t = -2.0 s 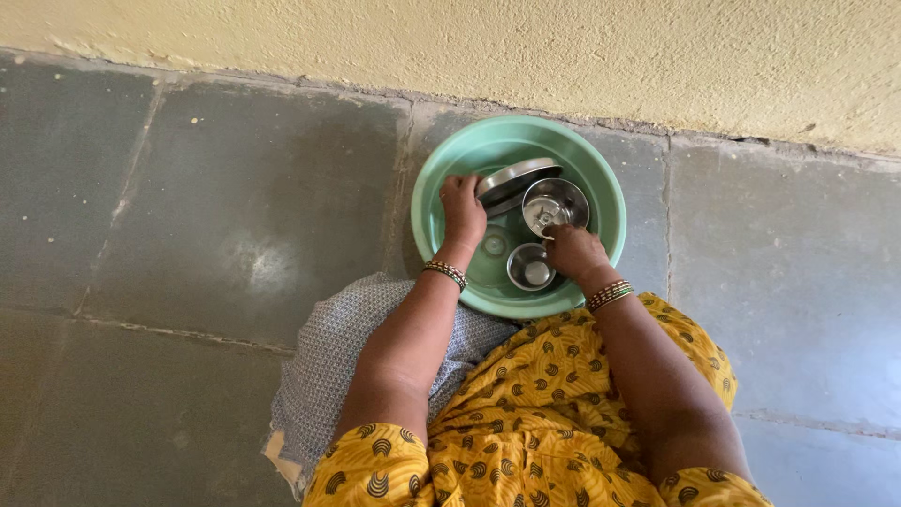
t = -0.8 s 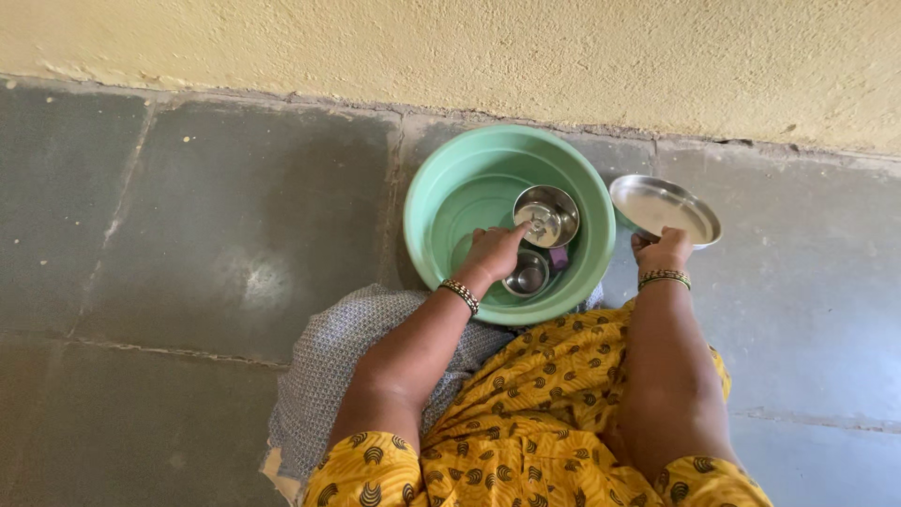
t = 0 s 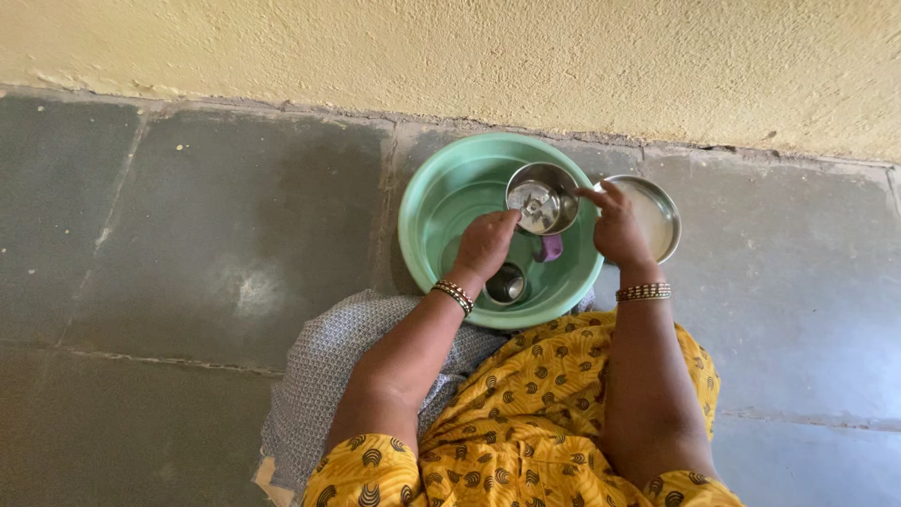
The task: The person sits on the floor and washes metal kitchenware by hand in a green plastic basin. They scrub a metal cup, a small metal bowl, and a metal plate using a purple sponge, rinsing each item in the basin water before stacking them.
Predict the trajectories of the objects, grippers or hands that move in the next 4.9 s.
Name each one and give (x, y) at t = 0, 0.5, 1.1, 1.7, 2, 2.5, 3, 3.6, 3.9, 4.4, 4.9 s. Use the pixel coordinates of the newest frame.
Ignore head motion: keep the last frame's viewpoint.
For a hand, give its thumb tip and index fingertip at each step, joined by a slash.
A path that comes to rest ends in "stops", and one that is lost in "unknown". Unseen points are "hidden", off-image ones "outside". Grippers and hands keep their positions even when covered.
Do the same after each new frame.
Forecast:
steel mixer jar with purple handle: (542, 201) (629, 155) (655, 206) (647, 214) stops
clear plastic dome lid: (480, 251) (489, 248) (497, 245) (531, 203) (628, 169) (648, 197) (658, 207) stops
small steel tumbler: (505, 283) (505, 283) (505, 283) (505, 283) (486, 299) (501, 275) (525, 262) (539, 264) (539, 254) (534, 256) (492, 248)
left hand: (513, 223)/(516, 217) (482, 237)/(499, 212) (489, 238)/(496, 229) (500, 216)/(500, 204) (489, 268)/(472, 271) (488, 261)/(489, 260) (497, 223)/(501, 238) (483, 211)/(497, 204) (493, 213)/(507, 215) (493, 215)/(510, 228) (466, 233)/(467, 241)
right hand: (598, 218)/(576, 198) (641, 196)/(645, 184) (640, 223)/(645, 218) (534, 235)/(526, 212) (625, 194)/(635, 190) (629, 214)/(648, 189) (499, 273)/(505, 218) (531, 232)/(522, 223) (530, 248)/(515, 241) (508, 289)/(496, 248) (572, 238)/(573, 227)

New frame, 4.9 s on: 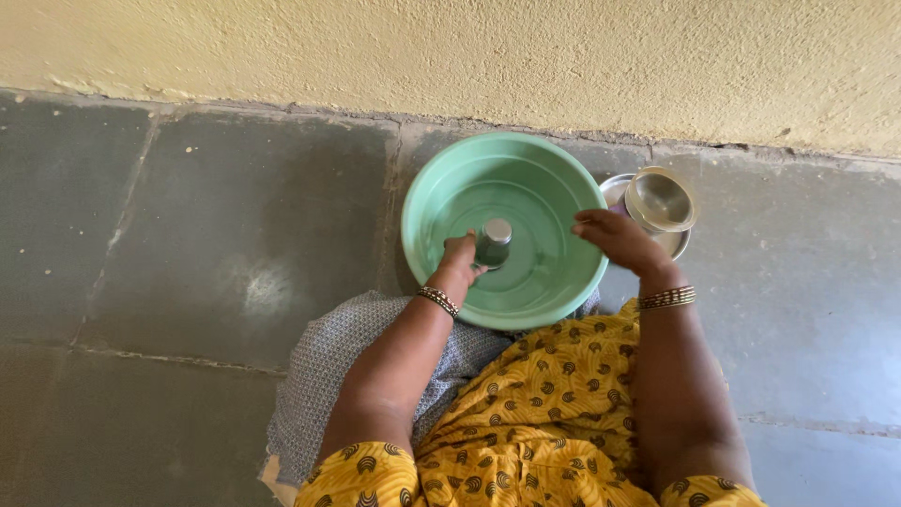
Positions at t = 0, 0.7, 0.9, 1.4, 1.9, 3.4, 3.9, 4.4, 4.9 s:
steel mixer jar with purple handle: (655, 204) (655, 204) (655, 204) (655, 204) (655, 204) (661, 202) (685, 181) (513, 218) (527, 234)
clear plastic dome lid: (662, 199) (659, 194) (675, 180) (538, 229) (525, 245) (481, 239) (474, 229) stops
small steel tumbler: (494, 242) (517, 209) stops
left hand: (471, 229)/(472, 237) (485, 227)/(487, 229) (487, 223)/(489, 225) (499, 213)/(513, 202) (517, 221)/(512, 200) (453, 230)/(440, 243) (490, 213)/(460, 195) (462, 196)/(483, 190) (498, 200)/(475, 179)
right hand: (577, 233)/(578, 221) (651, 213)/(647, 214) (660, 202)/(657, 204) (513, 258)/(516, 226) (553, 259)/(543, 238) (643, 228)/(646, 222) (679, 193)/(676, 193) (493, 273)/(504, 235) (564, 232)/(556, 222)

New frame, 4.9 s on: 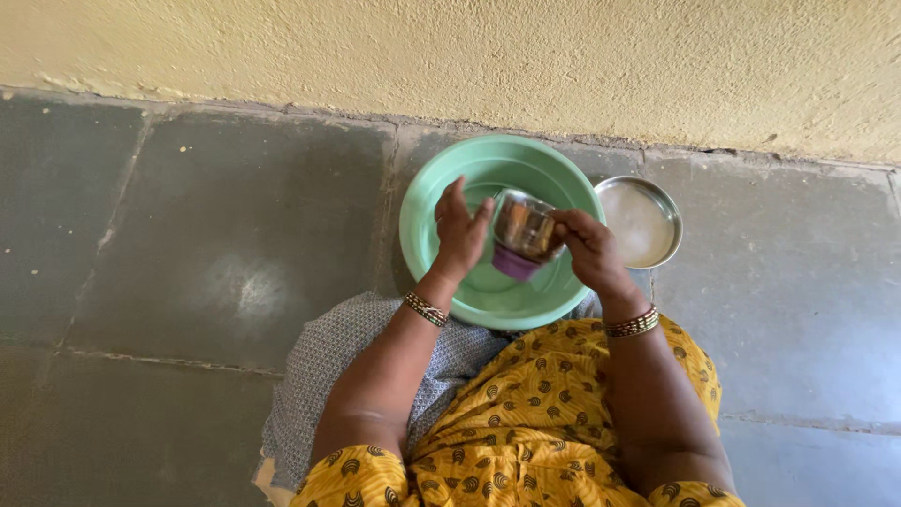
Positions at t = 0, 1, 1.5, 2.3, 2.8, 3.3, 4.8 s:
round steel plate: (635, 223) (635, 223) (635, 223) (640, 214) (727, 144) (547, 217) (568, 257)
steel mixer jar with purple handle: (524, 232) (521, 260) (527, 256) (521, 257) (525, 265) stops
left hand: (495, 198)/(472, 178) (480, 231)/(497, 241) (504, 238)/(502, 236) (512, 253)/(489, 237) (511, 230)/(494, 207) (480, 206)/(484, 180) (595, 289)/(603, 242)
right hand: (559, 231)/(551, 220) (538, 231)/(530, 228) (560, 214)/(558, 223) (627, 255)/(638, 254) (723, 205)/(755, 197) (503, 254)/(517, 202) (605, 227)/(601, 199)

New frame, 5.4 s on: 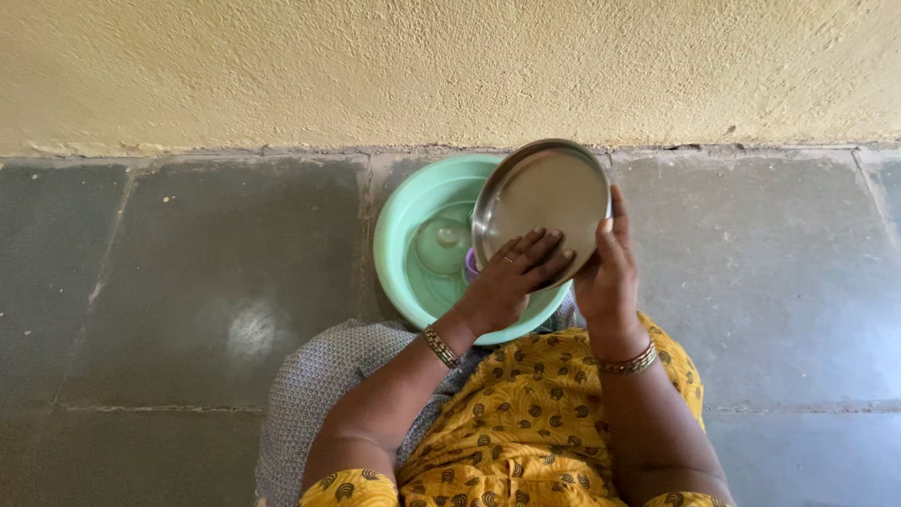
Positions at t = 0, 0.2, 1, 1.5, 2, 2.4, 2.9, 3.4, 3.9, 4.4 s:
round steel plate: (542, 214) (559, 235) (476, 219) (476, 231) (477, 216) stops
green plastic basin: (474, 249) (474, 249) (474, 249) (474, 249) (475, 245) (479, 238) (487, 223) (493, 215) stops
left hand: (540, 283)/(571, 252) (540, 310)/(541, 289) (439, 213)/(443, 206) (434, 223)/(434, 229) (418, 219)/(394, 207) (391, 250)/(390, 257) (407, 242)/(401, 244) (415, 238)/(405, 236) stops
right hand: (607, 223)/(608, 186) (551, 273)/(579, 205) (544, 204)/(525, 206) (550, 203)/(526, 210) (565, 215)/(570, 208) (572, 249)/(579, 241) (576, 238)/(594, 217) (579, 230)/(603, 207) (574, 234)/(595, 212) (569, 237)/(586, 214)

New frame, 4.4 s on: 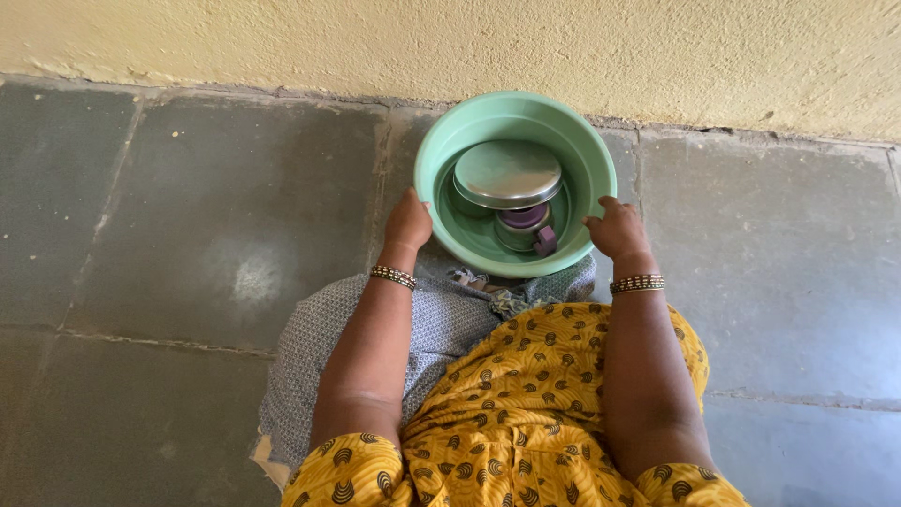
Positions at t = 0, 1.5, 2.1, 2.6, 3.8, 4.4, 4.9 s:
dark blue striped rag: (515, 296) (490, 287) (462, 299) (484, 296) (500, 293) (475, 300) (449, 281)
left hand: (427, 202)/(417, 198) (465, 273)/(459, 272) (469, 237)/(463, 242) (515, 232)/(512, 239) (490, 332)/(490, 308) (480, 323)/(472, 312) (481, 320)/(481, 316)
right hand: (585, 219)/(604, 197) (634, 289)/(635, 272) (501, 299)/(489, 284) (481, 274)/(475, 259) (512, 326)/(517, 317) (527, 312)/(532, 291) (521, 314)/(521, 308)

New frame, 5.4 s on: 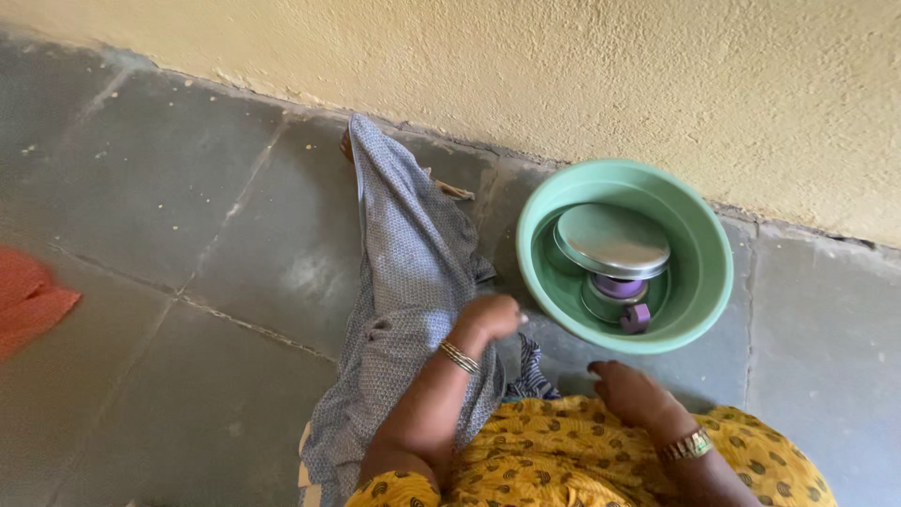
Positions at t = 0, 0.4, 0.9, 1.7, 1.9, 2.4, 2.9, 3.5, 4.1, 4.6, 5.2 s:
round steel plate: (612, 241) (612, 241) (612, 241) (612, 241) (612, 241) (612, 241) (612, 241) (612, 241) (612, 241) (603, 272) (624, 250)
green plastic basin: (624, 255) (624, 255) (624, 255) (624, 255) (624, 255) (624, 255) (624, 255) (624, 255) (623, 264) (619, 291) (620, 295)
blue-grey patterned towel: (411, 307) (433, 297) (427, 298) (402, 290) (398, 298) (385, 304) (400, 311) stops
left hand: (519, 320)/(502, 331) (373, 160)/(366, 130) (341, 127)/(340, 118) (471, 286)/(469, 265) (466, 300)/(458, 284) (463, 301)/(457, 299) (521, 298)/(525, 288) (519, 284)/(522, 281) (527, 278)/(537, 279) (534, 269)/(525, 255) (537, 268)/(532, 255)
right hand: (598, 385)/(590, 371) (562, 384)/(560, 376) (565, 385)/(562, 378) (565, 384)/(562, 380) (566, 378)/(561, 375) (571, 384)/(564, 380) (561, 409)/(554, 405) (511, 391)/(508, 377) (581, 346)/(590, 335) (597, 326)/(603, 301) (667, 257)/(654, 236)

